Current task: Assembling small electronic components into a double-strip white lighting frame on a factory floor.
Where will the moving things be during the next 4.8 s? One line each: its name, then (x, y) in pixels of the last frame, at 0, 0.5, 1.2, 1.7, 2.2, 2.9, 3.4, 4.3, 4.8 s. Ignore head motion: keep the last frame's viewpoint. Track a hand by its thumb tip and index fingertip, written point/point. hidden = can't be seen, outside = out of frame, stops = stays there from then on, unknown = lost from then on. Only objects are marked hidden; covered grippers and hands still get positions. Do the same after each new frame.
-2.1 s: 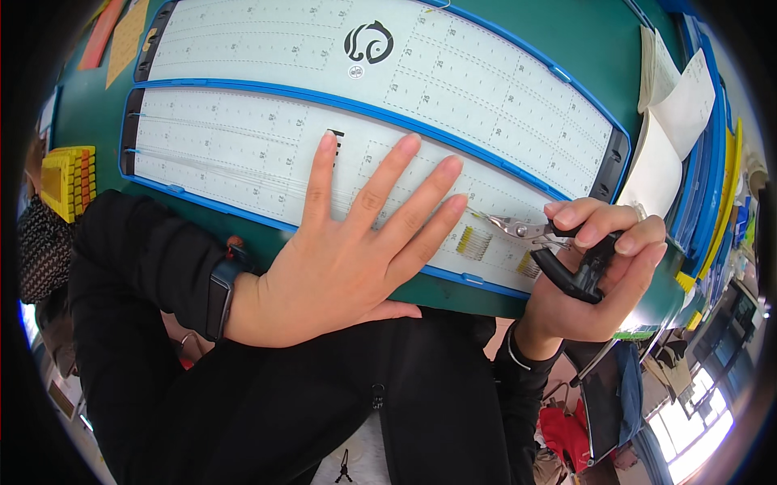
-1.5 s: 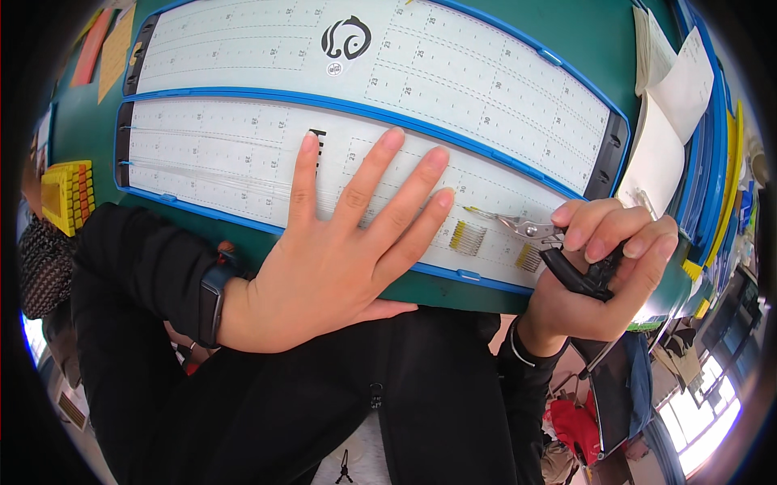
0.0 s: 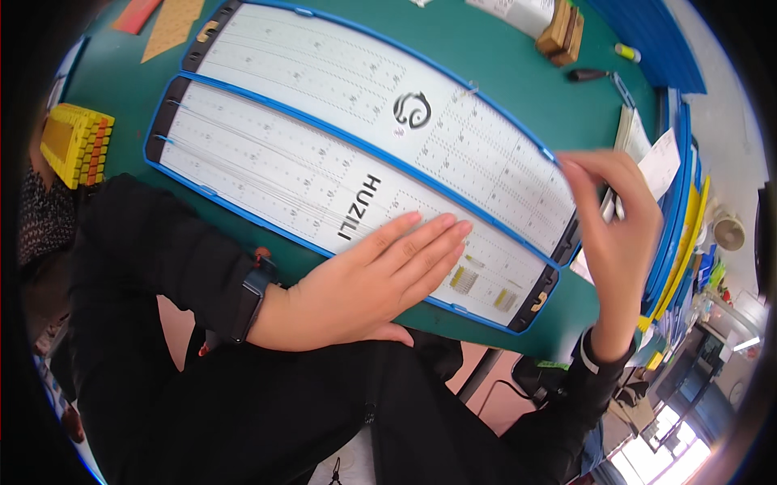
black-handled pliers: hidden hidden hidden (588, 310) (543, 300) (541, 313) (540, 313) stops
left hand: (405, 331)/(448, 248) (394, 294)/(457, 247) (440, 315)/(500, 259) (425, 311)/(506, 271) (402, 305)/(488, 268) (401, 303)/(481, 269) (400, 303)/(479, 269) unknown
right hand: (569, 170)/(574, 172) (560, 104)/(568, 98) (538, 278)/(542, 276) (637, 325)/(620, 311) (624, 314)/(594, 302) (623, 320)/(596, 318) (622, 319)/(592, 319) stops

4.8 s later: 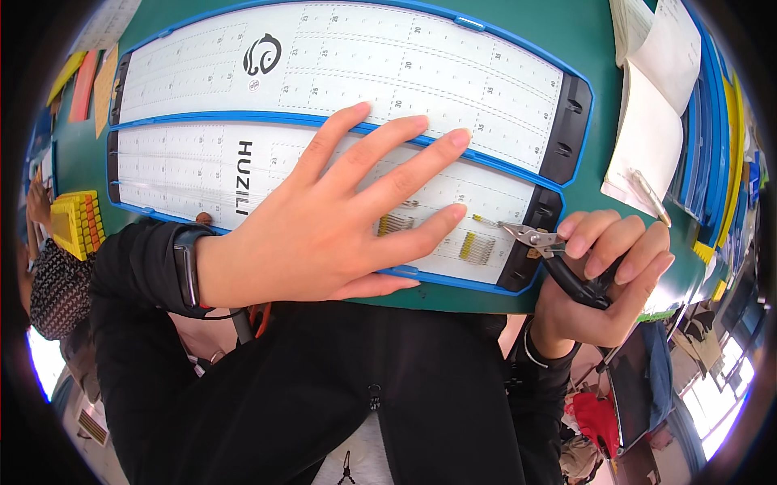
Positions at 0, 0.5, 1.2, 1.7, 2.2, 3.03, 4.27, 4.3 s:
black-handled pliers: (563, 257) (638, 257) stops
left hand: (388, 283)/(449, 220) (392, 262)/(451, 211) (392, 228)/(442, 190) (383, 228)/(439, 189) (422, 239)/(462, 195) (353, 311)/(391, 266) (144, 297)/(151, 289) (138, 284)/(149, 279)
right hand: (675, 262)/(630, 266) (659, 317)/(651, 295) outside (645, 317)/(654, 310) (652, 306)/(655, 306) (661, 343)/(662, 335) unknown

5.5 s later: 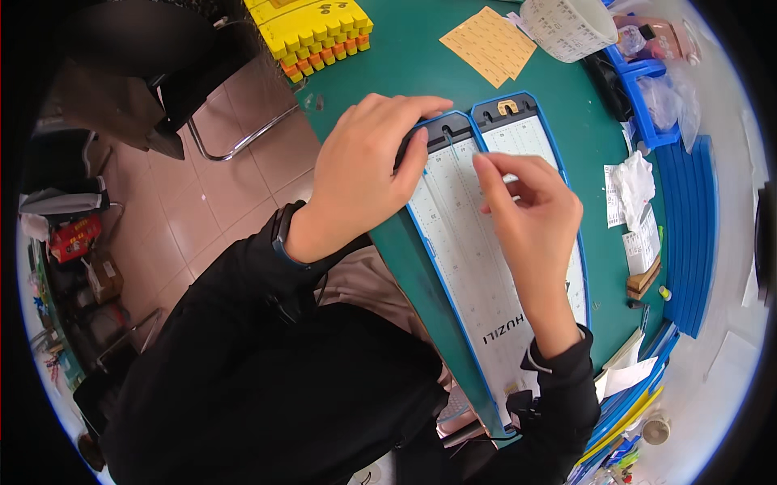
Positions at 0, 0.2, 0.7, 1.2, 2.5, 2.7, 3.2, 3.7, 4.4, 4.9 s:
black-handled pliers: (542, 438) (542, 438) (542, 438) (542, 438) (542, 438) (541, 438) (540, 438) (551, 408) (545, 409) (543, 410)
left hand: (420, 135)/(443, 104) (416, 134)/(441, 110) (414, 132)/(441, 114) (408, 148)/(449, 143) (478, 384)/(529, 360) (463, 389)/(521, 364) (456, 379)/(518, 360) (440, 395)/(509, 359) (434, 398)/(502, 360) unknown
right hand: (484, 171)/(484, 166) (466, 150)/(470, 146) (464, 147)/(470, 147) (500, 243)/(504, 234) (532, 379)/(537, 378) (542, 408)/(561, 396) (523, 438)/(558, 427) (576, 431)/(583, 416) (584, 425)/(569, 417) (584, 426)/(568, 418)

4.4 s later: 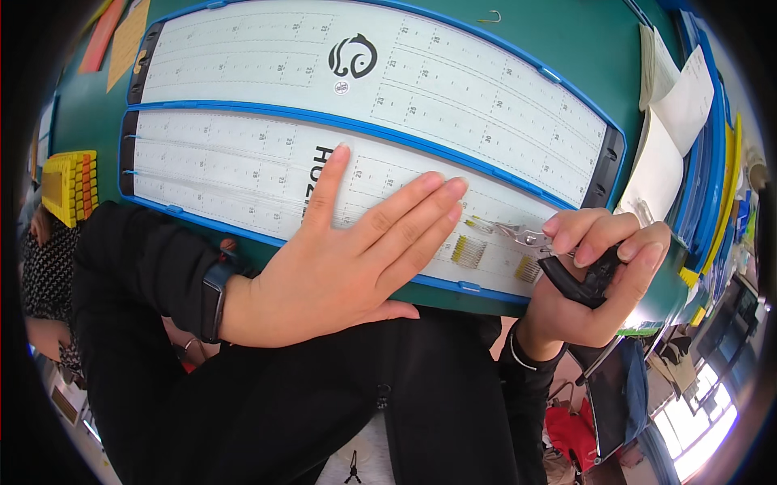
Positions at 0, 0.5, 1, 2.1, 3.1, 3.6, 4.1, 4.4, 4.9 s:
black-handled pliers: (563, 258) (558, 261) (556, 260) (643, 348) (646, 365) hidden hidden hidden hidden
small fishing hook on thin line: (492, 18) (492, 18) (492, 18) hidden hidden hidden (513, 24) (533, 98) (544, 236)
right hand: (666, 255)/(627, 247) (665, 257)/(626, 251) (667, 258)/(625, 251) (679, 364)/(682, 336) (707, 377)/(729, 311) (598, 71)/(598, 48) (529, 25)/(530, 17) (676, 147)/(675, 150) (564, 229)/(568, 228)

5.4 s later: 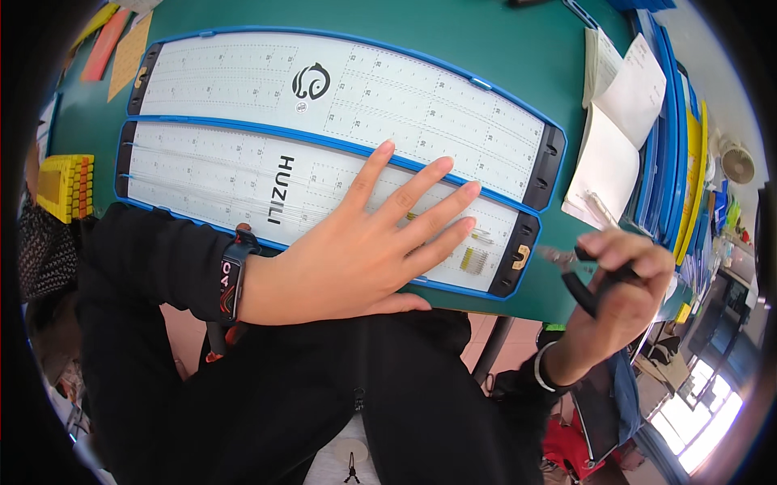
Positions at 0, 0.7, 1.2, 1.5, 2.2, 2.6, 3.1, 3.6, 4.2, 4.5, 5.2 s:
black-handled pliers: (588, 273) (545, 260) (548, 266) (545, 264) (545, 263) (543, 261) (542, 264) (555, 265) (535, 275) stops
left hand: (409, 306)/(466, 230) (402, 297)/(465, 231) (393, 296)/(459, 235) (392, 299)/(461, 235) (395, 300)/(464, 228) (397, 300)/(455, 237) (392, 300)/(454, 237) (388, 295)/(450, 236) (371, 303)/(434, 244) (375, 304)/(437, 232) (384, 300)/(445, 237)
right hand: (616, 268)/(618, 262) (636, 270)/(604, 257) (641, 271)/(610, 263) (640, 270)/(608, 264) (637, 266)/(606, 261) (635, 263)/(605, 260) (632, 264)/(602, 262) (636, 274)/(612, 265) (620, 289)/(592, 278) (622, 285)/(592, 274) (622, 278)/(590, 272)

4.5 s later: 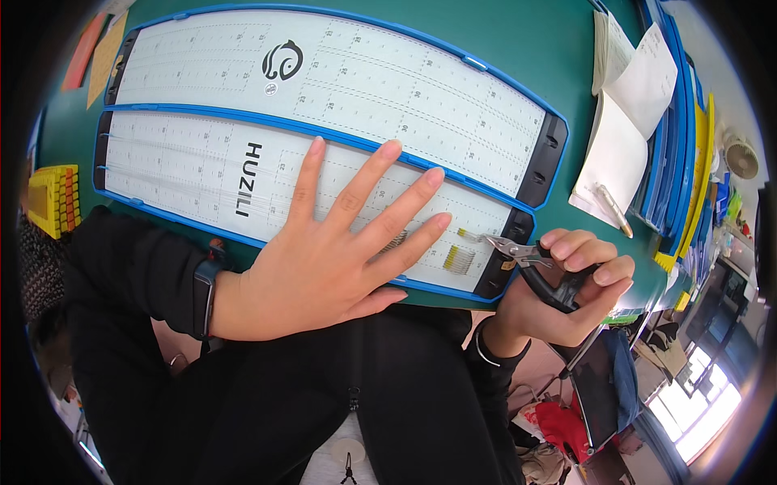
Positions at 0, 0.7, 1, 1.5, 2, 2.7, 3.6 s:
left hand: (377, 301)/(442, 227) (386, 297)/(450, 232) (383, 297)/(446, 233) (379, 296)/(438, 226) (373, 292)/(435, 226) (378, 285)/(442, 225) (368, 284)/(443, 226)
right hand: (632, 287)/(604, 275) (633, 280)/(601, 272) (630, 280)/(598, 273) (629, 274)/(596, 271) (628, 271)/(595, 266) (627, 280)/(608, 265) (631, 284)/(600, 280)

